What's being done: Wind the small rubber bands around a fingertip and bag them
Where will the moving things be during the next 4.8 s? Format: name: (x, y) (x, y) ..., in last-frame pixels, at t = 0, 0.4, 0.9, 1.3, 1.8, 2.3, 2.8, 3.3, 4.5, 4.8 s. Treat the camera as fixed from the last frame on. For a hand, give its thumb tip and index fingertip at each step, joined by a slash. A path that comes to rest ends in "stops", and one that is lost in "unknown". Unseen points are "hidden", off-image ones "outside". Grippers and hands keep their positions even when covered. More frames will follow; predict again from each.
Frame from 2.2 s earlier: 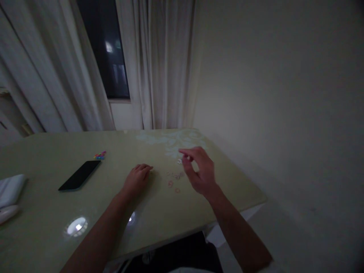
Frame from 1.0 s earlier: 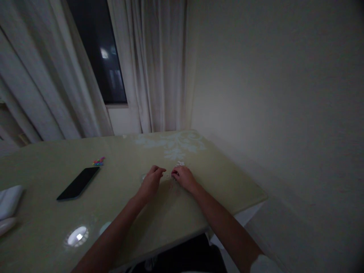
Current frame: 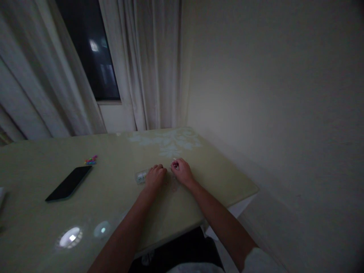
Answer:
left hand: (168, 175)/(167, 170) (165, 177)/(163, 170) (165, 168)/(164, 164) (165, 168)/(165, 165) (161, 166)/(160, 163) (164, 169)/(164, 166) (162, 167)/(161, 164) (165, 170)/(165, 166) (140, 165)/(138, 164) (139, 169)/(138, 167)
right hand: (172, 165)/(172, 166) (172, 164)/(172, 165) (169, 165)/(170, 166) (165, 166)/(166, 168) (166, 183)/(165, 182) (164, 167)/(165, 169) (172, 177)/(171, 175) (166, 166)/(166, 169) (176, 169)/(176, 170) (177, 167)/(177, 169)

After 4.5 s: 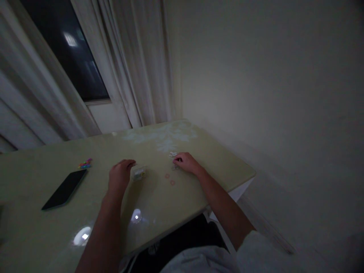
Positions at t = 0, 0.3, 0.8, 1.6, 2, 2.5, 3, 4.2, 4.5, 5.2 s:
clear plastic box: (139, 173) (139, 173) (148, 179) (145, 177) stops
small pink rubber band: (167, 176) (167, 176) (167, 176) (167, 176) (168, 173) (161, 167) (162, 163) hidden hidden hidden
small pink rubber band: (172, 183) (172, 183) (172, 183) (172, 183) (172, 183) hidden hidden (156, 182) (161, 166) hidden
left hand: (136, 162)/(135, 161) (137, 167)/(135, 165) (141, 173)/(139, 172) (142, 171)/(140, 170) (143, 166)/(141, 165) (162, 168)/(161, 166) (162, 165)/(161, 163) (157, 162)/(155, 166) (160, 164)/(156, 167) (163, 168)/(161, 170)
right hand: (174, 162)/(174, 163) (175, 160)/(175, 162) (174, 161)/(175, 163) (166, 171)/(166, 171) (167, 174)/(168, 173) (160, 168)/(160, 169) (160, 165)/(162, 167) (156, 184)/(156, 184) (162, 169)/(162, 172) (170, 179)/(171, 177)

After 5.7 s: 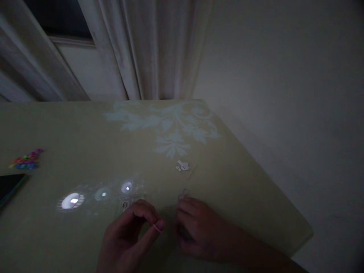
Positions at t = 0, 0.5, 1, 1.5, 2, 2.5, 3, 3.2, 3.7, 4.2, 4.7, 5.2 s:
clear plastic box: (129, 205) (129, 205) (129, 205) (129, 205) (129, 205) (129, 205) (129, 205) (129, 205) (129, 205) (129, 205) (129, 205) (135, 210)
small pink rubber band: (158, 228) (162, 232) (163, 236) (167, 235) (168, 236) (167, 230) (170, 235) (166, 230) hidden hidden hidden hidden
left hand: (161, 220)/(153, 228) (166, 226)/(168, 221) (164, 232)/(173, 232) (167, 229)/(177, 226) (169, 231)/(176, 229) (170, 225)/(173, 227) (171, 230)/(179, 229) (167, 225)/(174, 226) (164, 223)/(176, 221) (166, 228)/(178, 221) (124, 212)/(144, 197) (120, 223)/(136, 190)
right hand: (177, 241)/(180, 232) (180, 238)/(183, 230) (182, 200)/(180, 200) (182, 202)/(181, 202) (182, 205)/(181, 203) (193, 202)/(193, 203) (179, 212)/(181, 214) (188, 188)/(186, 188) (183, 208)/(185, 210) (177, 223)/(178, 222) (184, 190)/(182, 191) (186, 175)/(188, 162)

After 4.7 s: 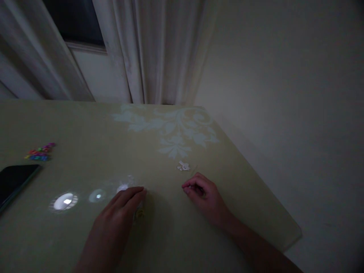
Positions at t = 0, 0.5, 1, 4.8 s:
clear plastic box: (140, 210) (136, 208) (141, 209) (154, 193)
clear lid with white rabbit picture: (184, 166) (184, 166) (144, 203) (154, 190)
bunch of small colored rubber bands: (140, 212) (136, 213) (138, 217) (152, 197)
left hand: (129, 206)/(146, 193) (123, 217)/(139, 187) (137, 215)/(143, 188) unknown
right hand: (185, 187)/(183, 188) (186, 176)/(188, 164) (153, 222)/(142, 203) (167, 199)/(158, 180)

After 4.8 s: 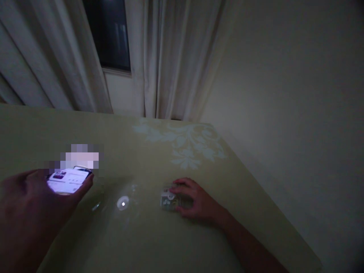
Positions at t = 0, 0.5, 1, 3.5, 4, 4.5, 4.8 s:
clear plastic box: (170, 199) (207, 160) (210, 162) (189, 176) (187, 184) (181, 195) (169, 205)
clear lid with white rabbit picture: (169, 197) (207, 158) (211, 161) (190, 174) (188, 184) (183, 196) (170, 204)
right hand: (178, 209)/(171, 189) (211, 165)/(206, 156) (178, 185)/(179, 183) (179, 181)/(181, 168) (176, 185)/(177, 172) (170, 205)/(167, 183) (170, 210)/(166, 191)

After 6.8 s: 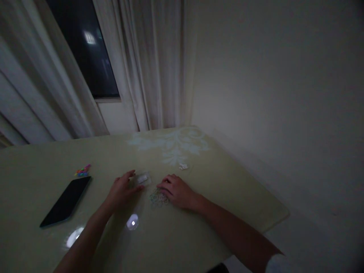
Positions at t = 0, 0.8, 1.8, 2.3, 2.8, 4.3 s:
bunch of small colored rubber bands: (159, 198) (170, 193) (163, 197) (161, 191) (160, 191) (161, 184)
left hand: (141, 184)/(135, 171) (160, 206)/(164, 198) (157, 207)/(159, 191) (147, 198)/(156, 187) (158, 194)/(162, 192) (154, 195)/(159, 193)
right hand: (160, 191)/(157, 187) (168, 201)/(168, 191) (163, 203)/(160, 191) (168, 189)/(159, 181) (162, 193)/(158, 193) (185, 206)/(182, 205)

